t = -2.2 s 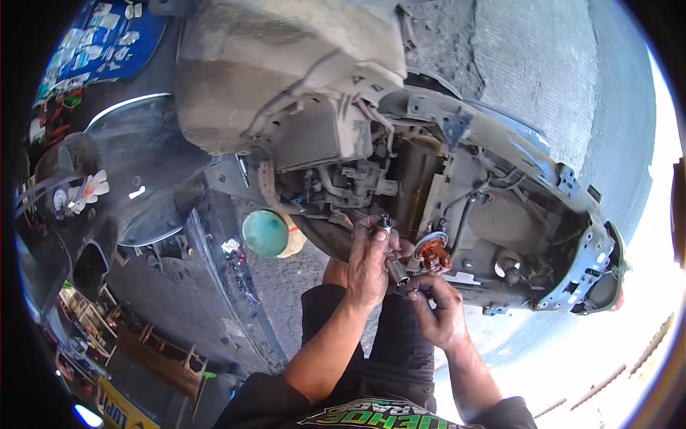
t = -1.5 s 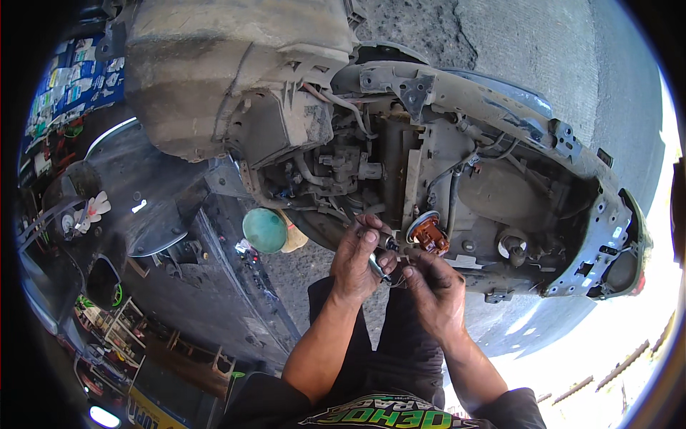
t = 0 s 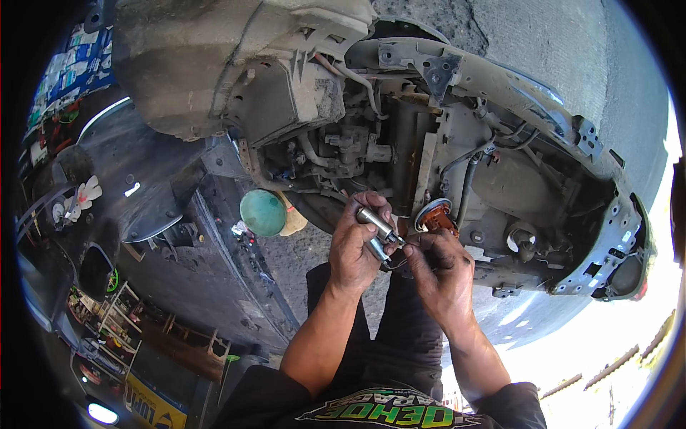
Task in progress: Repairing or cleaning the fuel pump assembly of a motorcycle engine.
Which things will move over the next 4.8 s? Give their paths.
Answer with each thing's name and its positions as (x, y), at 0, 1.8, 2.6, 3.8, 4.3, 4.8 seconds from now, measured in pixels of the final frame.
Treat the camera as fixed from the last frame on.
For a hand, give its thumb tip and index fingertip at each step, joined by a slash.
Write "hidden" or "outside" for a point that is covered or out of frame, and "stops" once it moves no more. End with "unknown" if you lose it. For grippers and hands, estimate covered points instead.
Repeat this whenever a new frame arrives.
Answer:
left hand: (371, 227)/(380, 201) (368, 212)/(367, 202) (368, 203)/(365, 199) (375, 197)/(373, 196) stops
right hand: (412, 249)/(416, 242) (408, 271)/(413, 255) (411, 272)/(413, 257) (412, 274)/(408, 259) (411, 277)/(407, 256) (410, 279)/(400, 244)

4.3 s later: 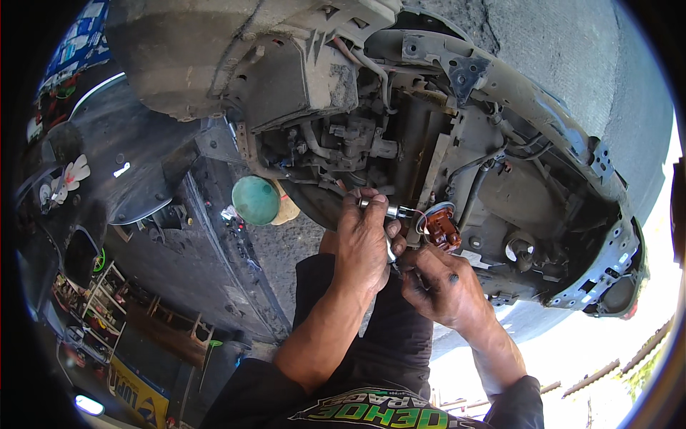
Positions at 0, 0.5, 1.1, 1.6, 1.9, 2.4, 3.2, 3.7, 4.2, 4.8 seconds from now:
silver cylindrical fuel pump motor: (381, 208) (374, 209) (368, 204) (371, 206) (373, 208) (395, 211) (405, 215) (399, 215) (399, 213) (395, 220)
silver cylindrical fuel pump motor: (389, 251) (388, 256) (382, 248) (387, 249) (389, 250) (399, 249) (408, 247) (404, 244) (401, 243) (402, 253)
left hand: (381, 194)/(377, 193) (376, 196)/(373, 195) (365, 191)/(365, 191) (367, 193)/(368, 192) (368, 194)/(370, 193) (379, 200)/(385, 190) (382, 211)/(396, 196) (371, 201)/(388, 196) (386, 194)/(393, 192) (393, 207)/(390, 200)
right hand: (410, 280)/(408, 259) (408, 281)/(400, 246) (407, 268)/(411, 261) (410, 274)/(418, 268) (411, 275)/(421, 269) (419, 273)/(416, 268) (416, 278)/(419, 275) (416, 278)/(422, 273) (433, 248)/(438, 240) (433, 248)/(436, 241)

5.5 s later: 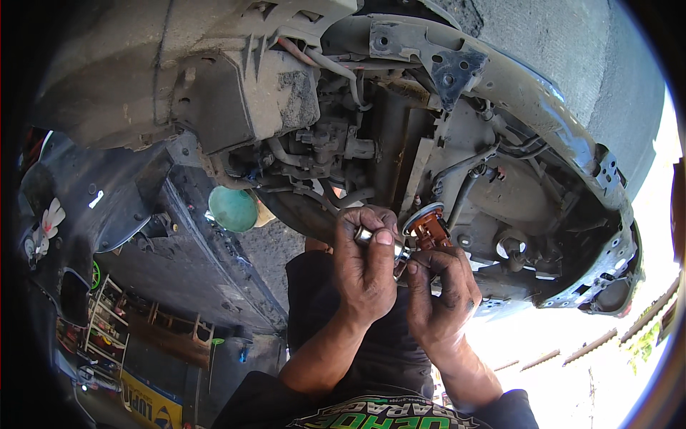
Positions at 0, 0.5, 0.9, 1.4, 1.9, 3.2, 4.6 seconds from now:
silver cylindrical fuel pump motor: (384, 243) (372, 232) (373, 243) (380, 250) (376, 242) (368, 248) (375, 254)
left hand: (383, 230)/(380, 221) (347, 220)/(357, 210) (346, 231)/(361, 223) (347, 242)/(364, 229) (350, 221)/(366, 221) (355, 230)/(356, 227) (364, 239)/(364, 233)
right hand: (413, 265)/(424, 256) (399, 296)/(407, 280) (401, 288)/(405, 284) (402, 291)/(407, 284) (407, 294)/(402, 286) (401, 274)/(410, 265) (401, 275)/(412, 269)

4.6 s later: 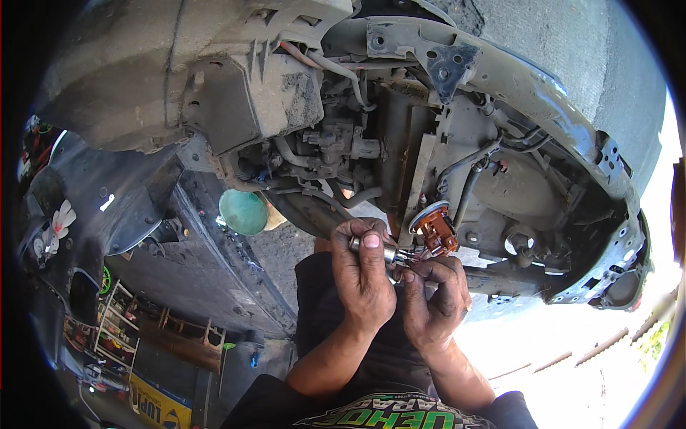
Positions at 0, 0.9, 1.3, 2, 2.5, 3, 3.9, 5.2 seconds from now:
silver cylindrical fuel pump motor: (382, 251) (357, 247) (364, 247) (396, 227) (418, 222) (381, 228) (371, 235) (385, 275)
left hand: (370, 236)/(371, 230) (344, 232)/(348, 226) (327, 244)/(351, 214) (224, 116)/(212, 111) (95, 219)/(86, 216) (43, 246)/(36, 242) (40, 249)/(36, 235) (39, 246)/(36, 235)
right hand: (408, 272)/(419, 266) (396, 264)/(404, 256) (363, 264)/(372, 208) (377, 232)/(394, 219) (394, 228)/(406, 198) (367, 239)/(385, 212) (356, 252)/(375, 217) (363, 284)/(384, 257)

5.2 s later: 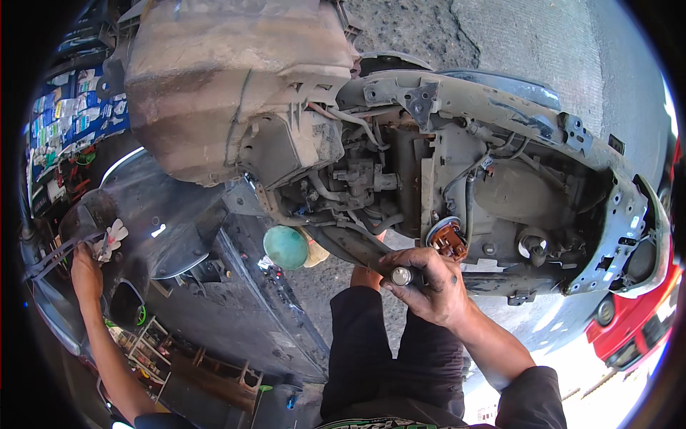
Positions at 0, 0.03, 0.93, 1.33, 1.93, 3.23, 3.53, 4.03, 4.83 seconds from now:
silver cylindrical fuel pump motor: (402, 276) (402, 276) (403, 280) (403, 280) hidden (412, 290) (422, 310) (423, 287) (414, 286)
left hand: (85, 253)/(83, 243) (85, 253)/(83, 243) (90, 271)/(86, 252) (89, 267)/(84, 254) (85, 259)/(79, 241) (86, 262)/(77, 240) (80, 265)/(71, 246) (90, 274)/(79, 244) (90, 264)/(84, 256)

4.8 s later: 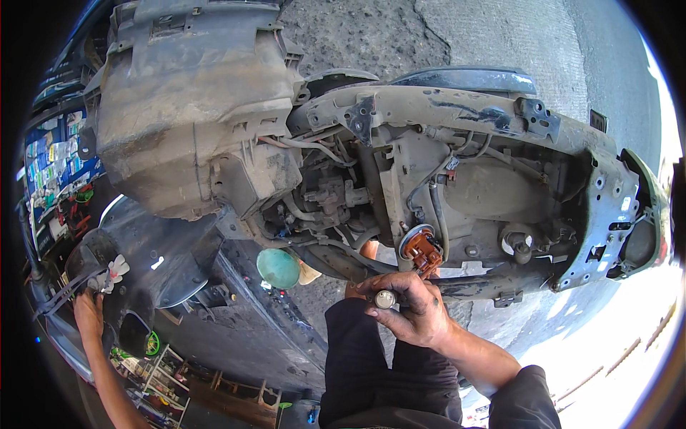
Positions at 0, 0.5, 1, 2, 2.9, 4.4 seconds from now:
silver cylindrical fuel pump motor: (386, 299) (405, 287) (386, 279) (358, 295) (435, 329) hidden
orange fuel pump housing with round flange: (422, 250) (422, 250) (422, 250) (422, 250) (422, 250) (432, 294)
left hand: (97, 299)/(90, 292) (104, 297)/(96, 296) (100, 296)/(96, 291) (101, 295)/(92, 302) (379, 253)/(374, 241) (427, 242)/(446, 241)
right hand: (368, 314)/(380, 286) (388, 300)/(396, 278) (375, 290)/(378, 270) (350, 307)/(355, 283) (395, 334)/(418, 318) (435, 246)/(445, 239)

